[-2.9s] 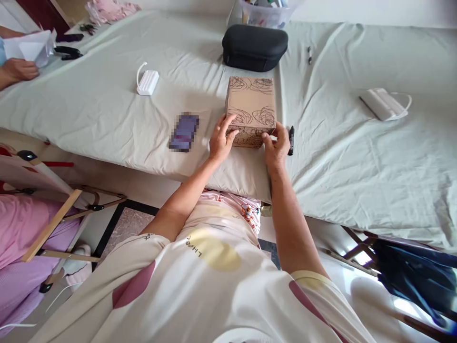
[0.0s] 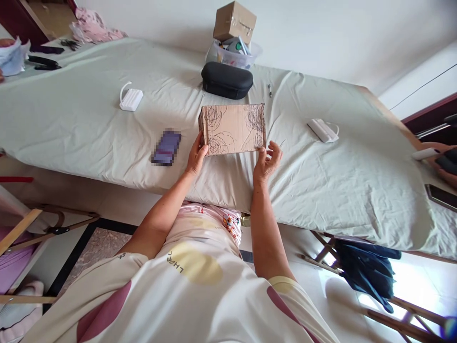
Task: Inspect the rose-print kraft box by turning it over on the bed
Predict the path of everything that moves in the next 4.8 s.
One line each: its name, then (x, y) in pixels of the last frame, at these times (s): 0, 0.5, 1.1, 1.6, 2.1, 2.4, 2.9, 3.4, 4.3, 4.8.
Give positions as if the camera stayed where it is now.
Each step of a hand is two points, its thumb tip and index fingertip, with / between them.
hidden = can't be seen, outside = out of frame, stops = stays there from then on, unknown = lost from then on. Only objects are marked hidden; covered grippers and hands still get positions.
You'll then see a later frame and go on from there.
rose-print kraft cardboard box: (233, 129) (230, 129) (223, 133) (223, 132) (228, 131) (231, 129) (230, 132) (230, 130) (230, 132) (220, 130)
left hand: (206, 143)/(208, 132) (192, 142)/(207, 132) (200, 139)/(196, 136) (198, 146)/(197, 138) (201, 142)/(195, 133) (203, 143)/(201, 133) (207, 137)/(207, 127) (216, 143)/(218, 126) (218, 151)/(222, 128) (228, 154)/(235, 137)
right hand: (262, 147)/(266, 143) (261, 149)/(256, 145) (244, 152)/(245, 147) (242, 159)/(241, 154) (250, 153)/(254, 144) (261, 150)/(259, 149) (256, 150)/(258, 141) (237, 145)/(238, 133) (249, 151)/(261, 137) (240, 153)/(244, 141)

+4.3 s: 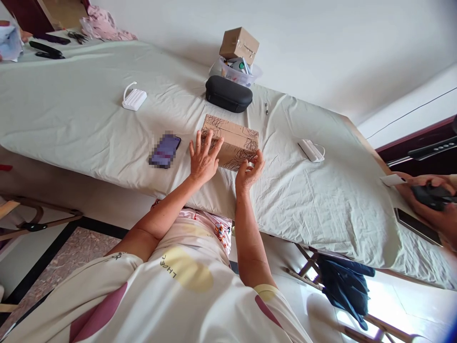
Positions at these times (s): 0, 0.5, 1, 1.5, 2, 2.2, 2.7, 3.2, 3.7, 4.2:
rose-print kraft cardboard box: (228, 142) (220, 139) (219, 136) (225, 140) (227, 138) (227, 138) (226, 137) (221, 135) (226, 139) (229, 136)
left hand: (216, 158)/(222, 137) (225, 163)/(234, 147) (225, 157)/(222, 145) (223, 157)/(222, 146) (206, 165)/(210, 154) (206, 165)/(207, 163) (209, 163)/(207, 163) (210, 162)/(206, 162) (208, 152)/(200, 162) (202, 148)/(201, 159)
right hand: (245, 162)/(257, 149) (237, 162)/(241, 152) (229, 163)/(225, 152) (245, 158)/(240, 155) (230, 168)/(229, 168) (230, 168)/(229, 168) (220, 164)/(231, 162) (228, 161)/(231, 159) (234, 162)/(233, 158) (258, 159)/(258, 159)

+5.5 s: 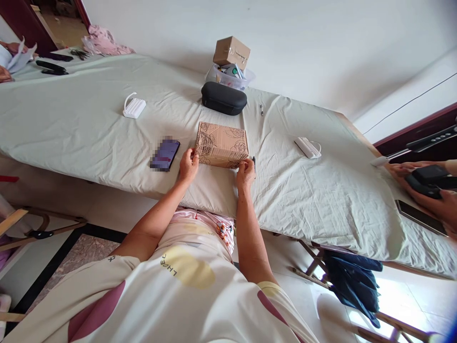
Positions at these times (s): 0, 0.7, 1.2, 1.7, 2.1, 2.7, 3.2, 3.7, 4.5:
rose-print kraft cardboard box: (222, 145) (223, 144) (229, 143) (229, 143) (228, 141) (228, 143) (227, 141) (236, 145) (229, 141)
left hand: (195, 154)/(196, 151) (199, 154)/(192, 143) (205, 154)/(205, 143) (217, 158)/(223, 141) (219, 153)/(224, 140) (217, 157)/(224, 141) (226, 163)/(221, 142) (223, 163)/(224, 145) (211, 160)/(214, 145)
right hand: (243, 162)/(242, 160) (242, 161)/(249, 156) (250, 162)/(249, 160) (246, 159)/(249, 149) (226, 157)/(227, 145) (246, 158)/(250, 145) (223, 164)/(225, 151) (232, 160)/(232, 151) (243, 156)/(237, 159)

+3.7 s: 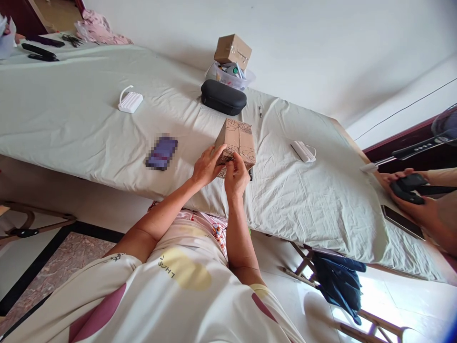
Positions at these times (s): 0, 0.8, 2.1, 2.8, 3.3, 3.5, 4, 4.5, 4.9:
rose-print kraft cardboard box: (235, 146) (228, 141) (226, 141) (226, 138) (227, 139) (223, 140) (225, 146) stops
left hand: (222, 164)/(223, 145) (209, 159)/(213, 144) (213, 167)/(203, 160) (203, 155)/(203, 155) (202, 152)/(201, 153) (201, 151)/(201, 151) (209, 157)/(211, 153) (208, 157)/(211, 153) (201, 153)/(206, 147)
right hand: (231, 161)/(231, 152) (241, 157)/(236, 160) (217, 169)/(228, 172) (222, 165)/(224, 173) (234, 160)/(252, 151) (242, 161)/(242, 159) (242, 162)/(248, 154) (216, 165)/(217, 153) (240, 163)/(239, 155)

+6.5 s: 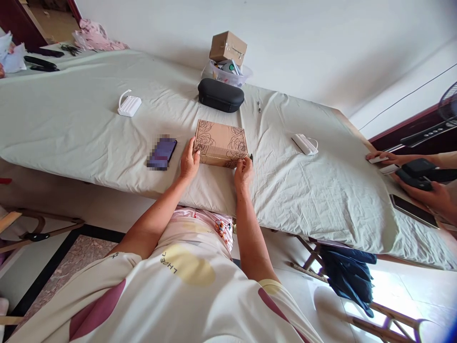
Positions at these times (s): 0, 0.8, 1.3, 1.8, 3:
left hand: (198, 150)/(194, 138) (197, 152)/(193, 139) (201, 151)/(201, 142) (207, 151)/(212, 134) (212, 150)/(212, 133)
right hand: (240, 159)/(240, 158) (241, 160)/(251, 151) (250, 162)/(253, 153) (236, 159)/(245, 144) (233, 160)/(248, 143)

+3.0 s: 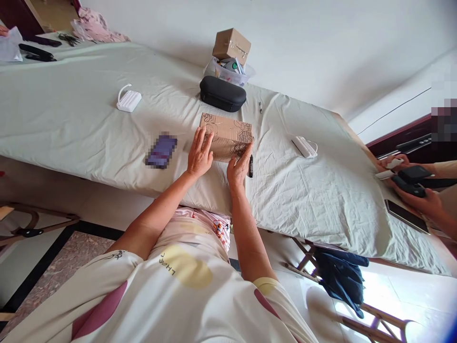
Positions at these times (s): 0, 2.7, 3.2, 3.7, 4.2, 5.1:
left hand: (213, 150)/(213, 132) (206, 145)/(201, 134) (214, 152)/(192, 140) (198, 145)/(193, 139) (198, 153)/(193, 146) (208, 160)/(187, 138)
right hand: (233, 160)/(249, 143) (234, 155)/(254, 146) (234, 154)/(247, 146) (248, 158)/(246, 151) (235, 157)/(242, 151) (222, 158)/(248, 147)

